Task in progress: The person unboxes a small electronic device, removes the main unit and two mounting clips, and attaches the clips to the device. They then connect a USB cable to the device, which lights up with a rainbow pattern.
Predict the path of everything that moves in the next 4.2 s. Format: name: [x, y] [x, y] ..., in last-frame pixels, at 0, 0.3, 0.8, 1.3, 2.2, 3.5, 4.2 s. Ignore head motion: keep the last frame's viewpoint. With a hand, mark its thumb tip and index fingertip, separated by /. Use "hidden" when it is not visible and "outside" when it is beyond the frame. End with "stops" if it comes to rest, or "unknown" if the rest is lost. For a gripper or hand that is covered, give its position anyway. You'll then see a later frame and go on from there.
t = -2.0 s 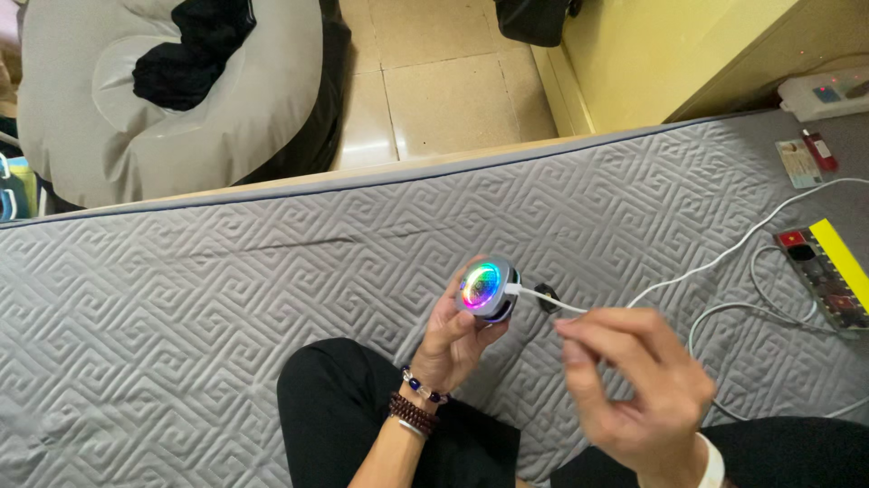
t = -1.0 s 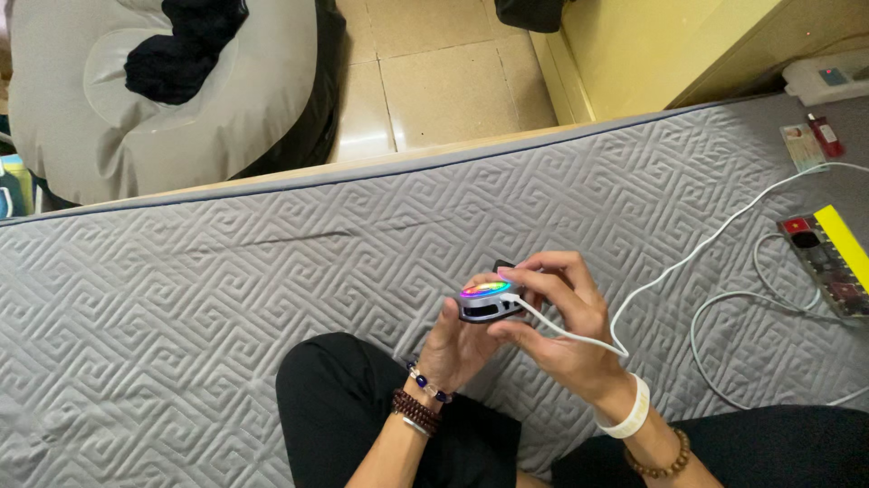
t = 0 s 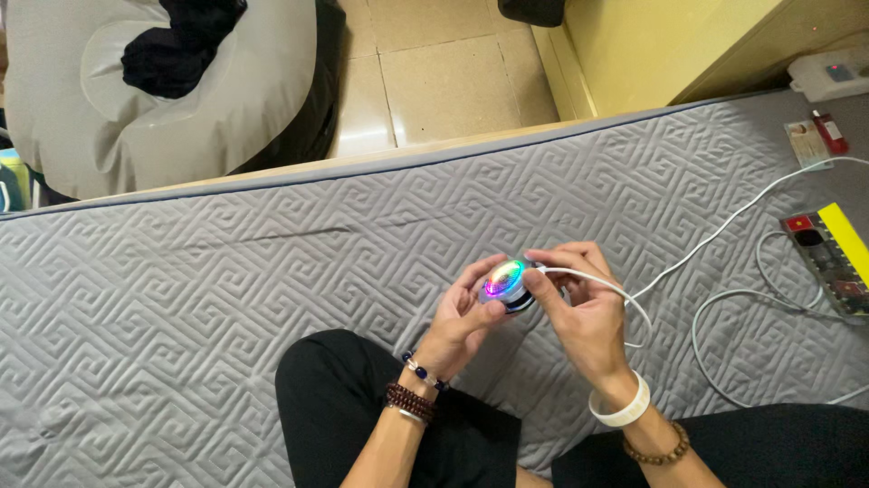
round-cornered cooler fan with rainbow light: [506, 285] [489, 274] [485, 285] [489, 281] [481, 263] [459, 260] [470, 268]
black mounting clip: [547, 283] [547, 283] [547, 283] [547, 283] [547, 283] [517, 270] [520, 265]
left hand: [497, 304]/[502, 259] [491, 310]/[477, 240] [493, 329]/[473, 252] [494, 320]/[480, 245] [469, 282]/[474, 238] [468, 275]/[442, 228] [495, 297]/[456, 238]
right hand: [528, 276]/[529, 256] [524, 282]/[528, 270] [530, 280]/[523, 290] [536, 282]/[528, 294] [569, 254]/[559, 251] [535, 275]/[523, 251] [530, 283]/[534, 259]

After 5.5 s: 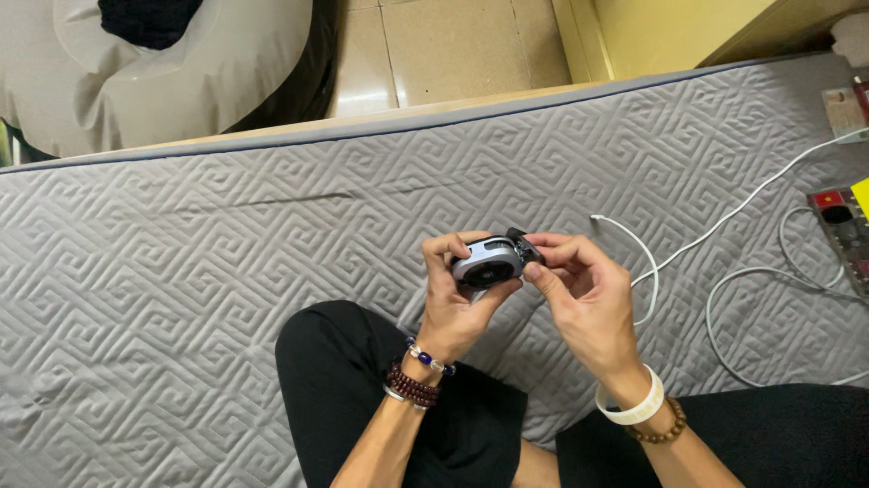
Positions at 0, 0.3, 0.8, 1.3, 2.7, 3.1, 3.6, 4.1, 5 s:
round-cornered cooler fan with rainbow light: [486, 263] [490, 262] [535, 231] [568, 218] [554, 226] [549, 226] [549, 227] [535, 228] [537, 230]
black mounting clip: [528, 253] [532, 252] [575, 221] [616, 216] [596, 224] [592, 227] [594, 231] [579, 239] [583, 244]
black mounting clip: hidden hidden hidden [504, 230] [513, 226] [511, 223] [513, 226] [494, 216] [499, 219]
left hand: [519, 284]/[468, 250] [522, 283]/[472, 247] [531, 271]/[509, 203] [513, 240]/[502, 216] [514, 244]/[511, 216] [512, 240]/[506, 207] [513, 241]/[510, 210] [496, 231]/[487, 214] [499, 234]/[495, 215]
right hand: [528, 265]/[533, 260] [533, 265]/[537, 254] [578, 235]/[572, 206] [617, 218]/[592, 207] [600, 225]/[575, 211] [595, 228]/[571, 209] [588, 235]/[577, 211] [569, 244]/[566, 220] [572, 247]/[574, 226]

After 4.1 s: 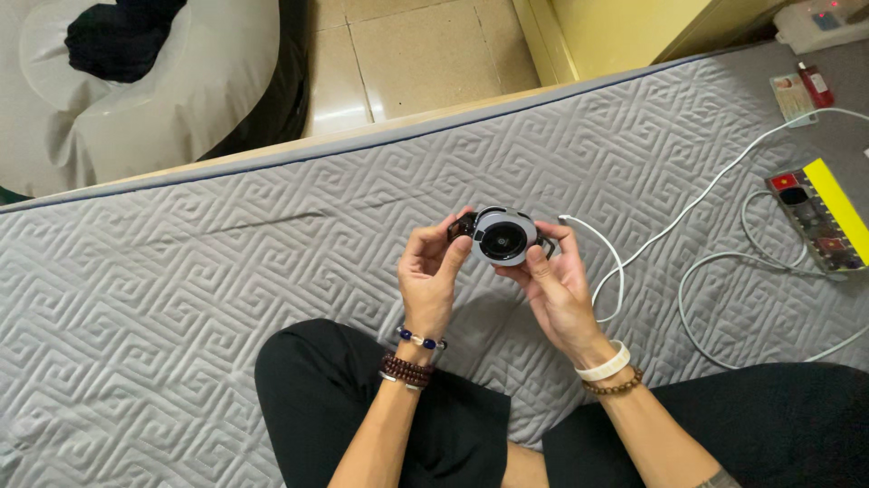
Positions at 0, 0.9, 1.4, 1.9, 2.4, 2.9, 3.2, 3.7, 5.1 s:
round-cornered cooler fan with rainbow light: [504, 237] [505, 239] [502, 239] [506, 245] [507, 243] [506, 242] [487, 241] [480, 245] [458, 260]
black mounting clip: [546, 245] [550, 249] [547, 251] [550, 253] [549, 244] [548, 240] [527, 235] [520, 245] [478, 263]
black mounting clip: [462, 228] [467, 230] [465, 229] [467, 235] [469, 244] [467, 241] [448, 250] stops
white USB cable: [675, 224] [675, 224] [675, 224] [675, 224] [675, 224] [675, 224] [675, 224] [675, 224] [648, 223]
left hand: [465, 242]/[455, 226] [469, 245]/[463, 227] [467, 241]/[458, 226] [474, 243]/[461, 214] [480, 250]/[485, 215] [479, 247]/[481, 211] [496, 275]/[467, 212] [475, 263]/[473, 216] [411, 262]/[480, 229]
right hand: [536, 251]/[533, 227] [539, 254]/[541, 232] [535, 258]/[540, 237] [538, 259]/[540, 235] [540, 248]/[527, 217] [539, 246]/[525, 216] [512, 254]/[507, 210] [567, 235]/[576, 213] [513, 274]/[519, 260]

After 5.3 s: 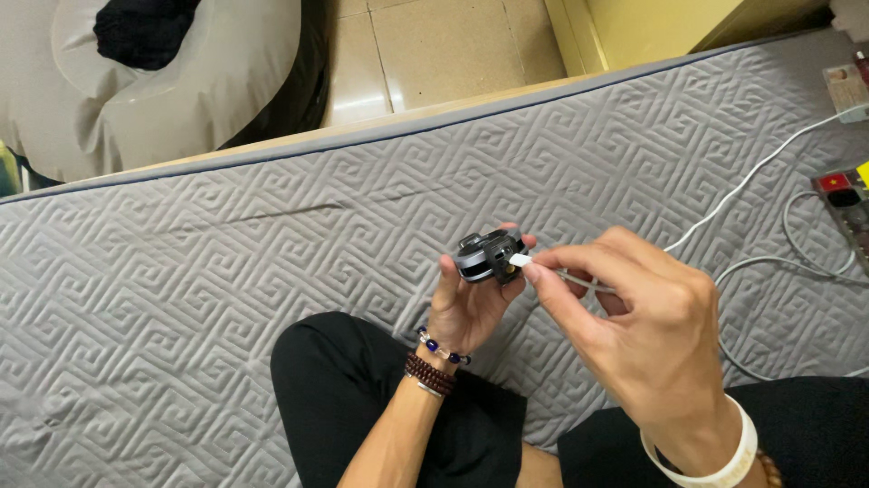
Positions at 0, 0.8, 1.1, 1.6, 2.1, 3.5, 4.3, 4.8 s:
round-cornered cooler fan with rainbow light: [486, 258] [494, 260] [494, 257] [511, 235] [530, 234] [522, 247] [525, 279] [528, 286]
black mounting clip: [506, 262] [513, 265] [515, 260] [543, 238] [583, 240] [585, 250] [533, 334] [526, 337]
black mounting clip: [468, 243] [471, 244] [469, 243] [471, 224] [478, 227] [463, 242] [515, 223] [528, 234]
white USB cable: [693, 229] [679, 220] [684, 220] [714, 209] [791, 192] [711, 210] [696, 222] [688, 219]
left hand: [437, 259]/[508, 226] [445, 271]/[516, 225] [449, 272]/[514, 221] [467, 264]/[523, 191] [505, 283]/[527, 179] [525, 302]/[509, 194] [463, 278]/[538, 223] [479, 266]/[502, 240]
right hand: [535, 271]/[544, 254] [528, 274]/[541, 260] [526, 271]/[539, 255] [567, 251]/[581, 239] [635, 257]/[652, 241] [605, 253]/[594, 240] [551, 305]/[579, 277] [538, 326]/[557, 250]

